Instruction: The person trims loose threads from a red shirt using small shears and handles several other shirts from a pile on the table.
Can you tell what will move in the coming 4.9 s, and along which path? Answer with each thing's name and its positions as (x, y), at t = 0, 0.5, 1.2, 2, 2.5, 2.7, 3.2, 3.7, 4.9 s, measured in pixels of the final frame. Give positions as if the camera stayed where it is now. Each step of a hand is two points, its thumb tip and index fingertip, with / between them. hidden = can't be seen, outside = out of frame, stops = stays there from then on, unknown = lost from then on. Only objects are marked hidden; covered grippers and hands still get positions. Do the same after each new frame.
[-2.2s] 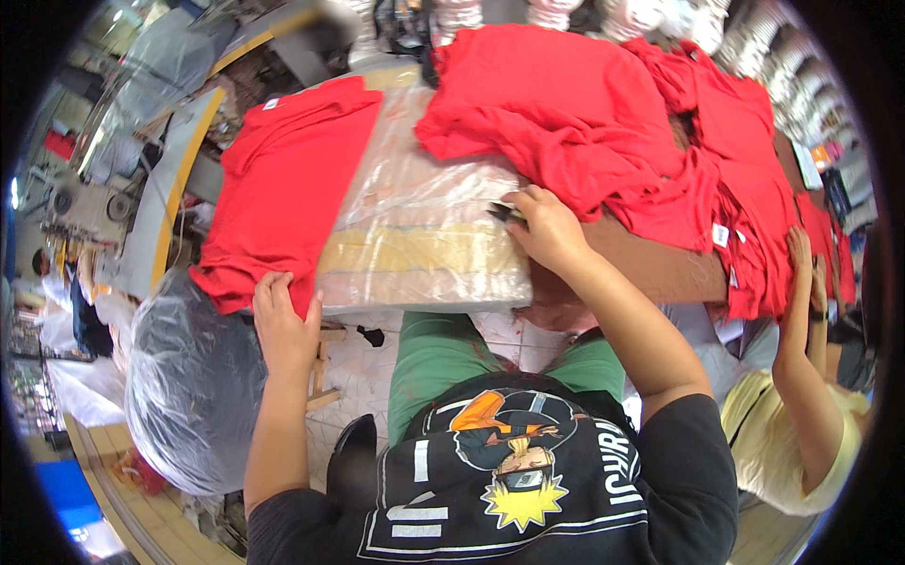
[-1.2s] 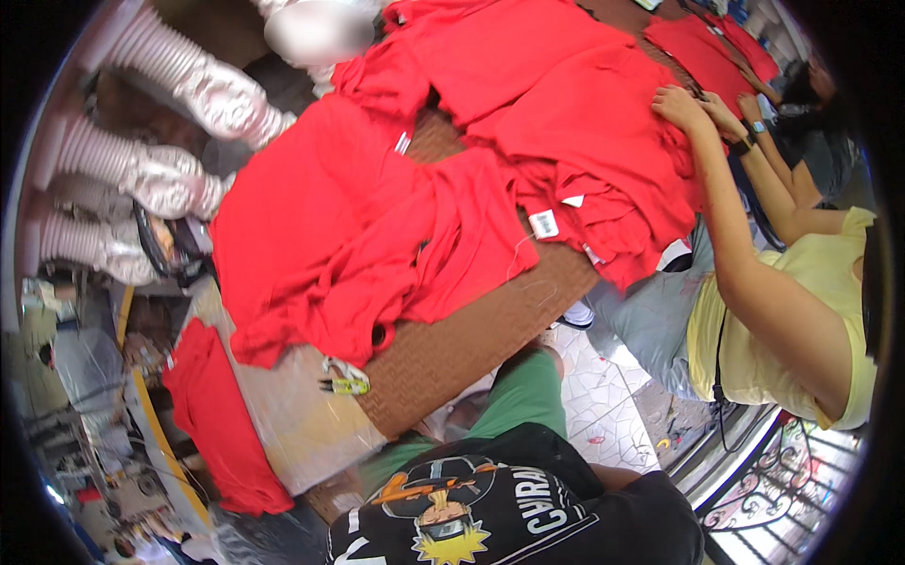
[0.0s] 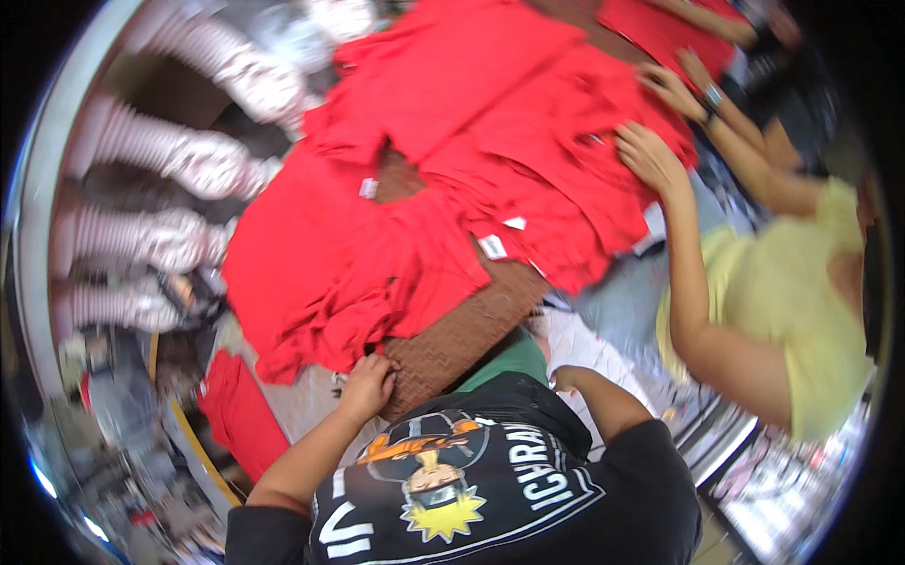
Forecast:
small yellow-green thread shears: (348, 383) (383, 388) (362, 371) (352, 396) (352, 396) (352, 396) (352, 396) (352, 396) (384, 379)
shiny metal stool: (510, 397) (449, 401) hidden hidden hidden hidden hidden hidden hidden
left hand: (393, 378)/(394, 369) (389, 381)/(370, 363) (355, 385)/(344, 373) (257, 296)/(245, 287) (270, 216)/(261, 220) (270, 216)/(270, 226) (271, 215)/(264, 220) (351, 361)/(336, 345) outside
right hand: (553, 397)/(551, 384) (431, 276)/(427, 258) (429, 442)/(399, 414) (367, 308)/(344, 276) (386, 309)/(365, 276) (386, 308)/(365, 277) unknown

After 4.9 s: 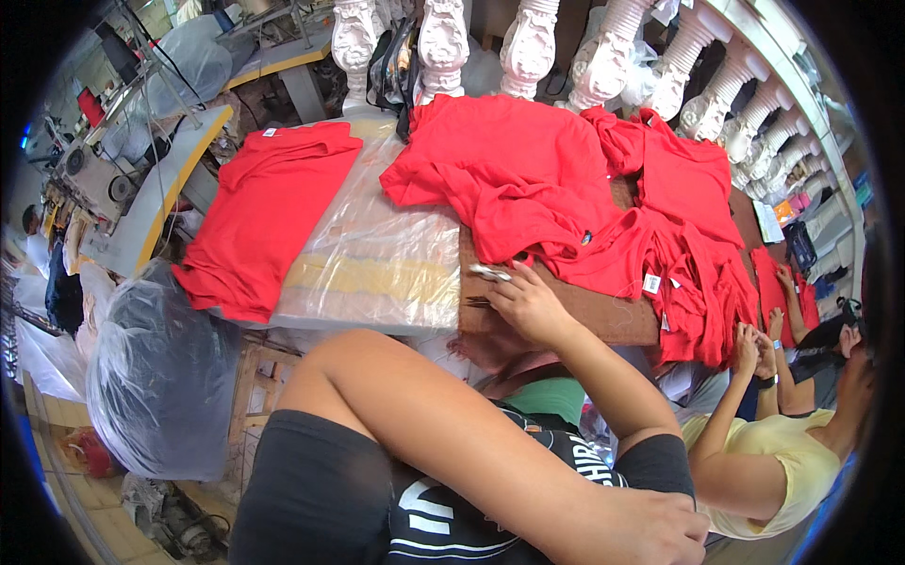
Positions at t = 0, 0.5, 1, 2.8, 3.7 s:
small yellow-green thread shears: (491, 284) (584, 255) (527, 271) (528, 271) (674, 226)
red shirt with barcode tag: (530, 219) (530, 219) (530, 219) (530, 219) (541, 175)
left hand: outside outside (390, 70)/(367, 62) (401, 64)/(393, 57) (421, 84)/(429, 78)
right hand: (503, 309)/(491, 295) (582, 248)/(573, 249) (522, 272)/(527, 268) (520, 269)/(528, 269) (656, 210)/(666, 214)

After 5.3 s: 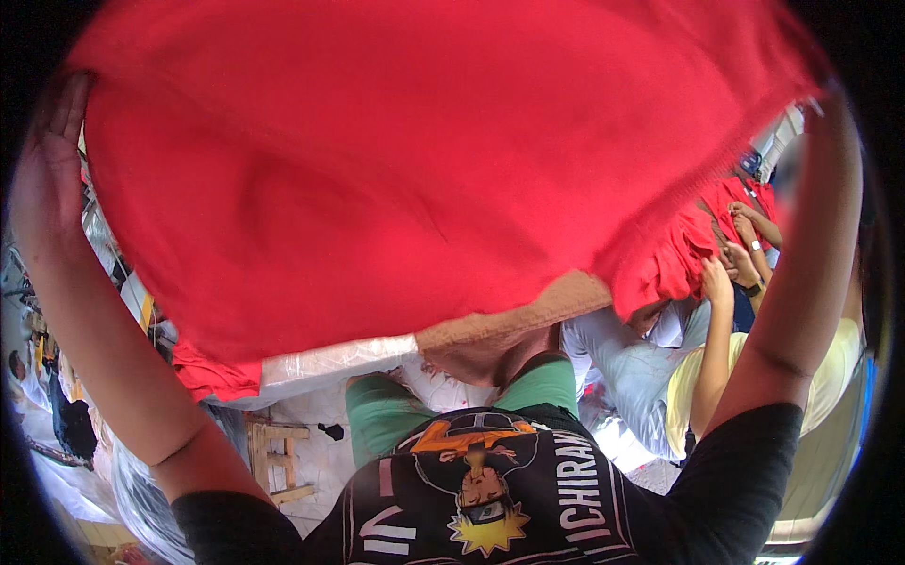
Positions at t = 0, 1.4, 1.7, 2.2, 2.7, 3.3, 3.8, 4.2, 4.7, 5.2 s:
small yellow-green thread shears: (812, 105) (530, 272) (529, 266) (587, 247) (526, 300) (517, 292) (505, 306) (491, 311) (510, 308) (507, 315)
red shirt with barcode tag: (424, 162) (433, 247) (433, 247) (435, 267) (424, 278) (424, 285) stops
right hand: (771, 23)/(770, 18) (534, 273)/(520, 255) (532, 266)/(521, 248) (581, 239)/(576, 226) (510, 311)/(510, 290) (510, 305)/(509, 286) (495, 311)/(497, 299) (490, 317)/(491, 306) (503, 312)/(505, 302) (499, 317)/(501, 310)

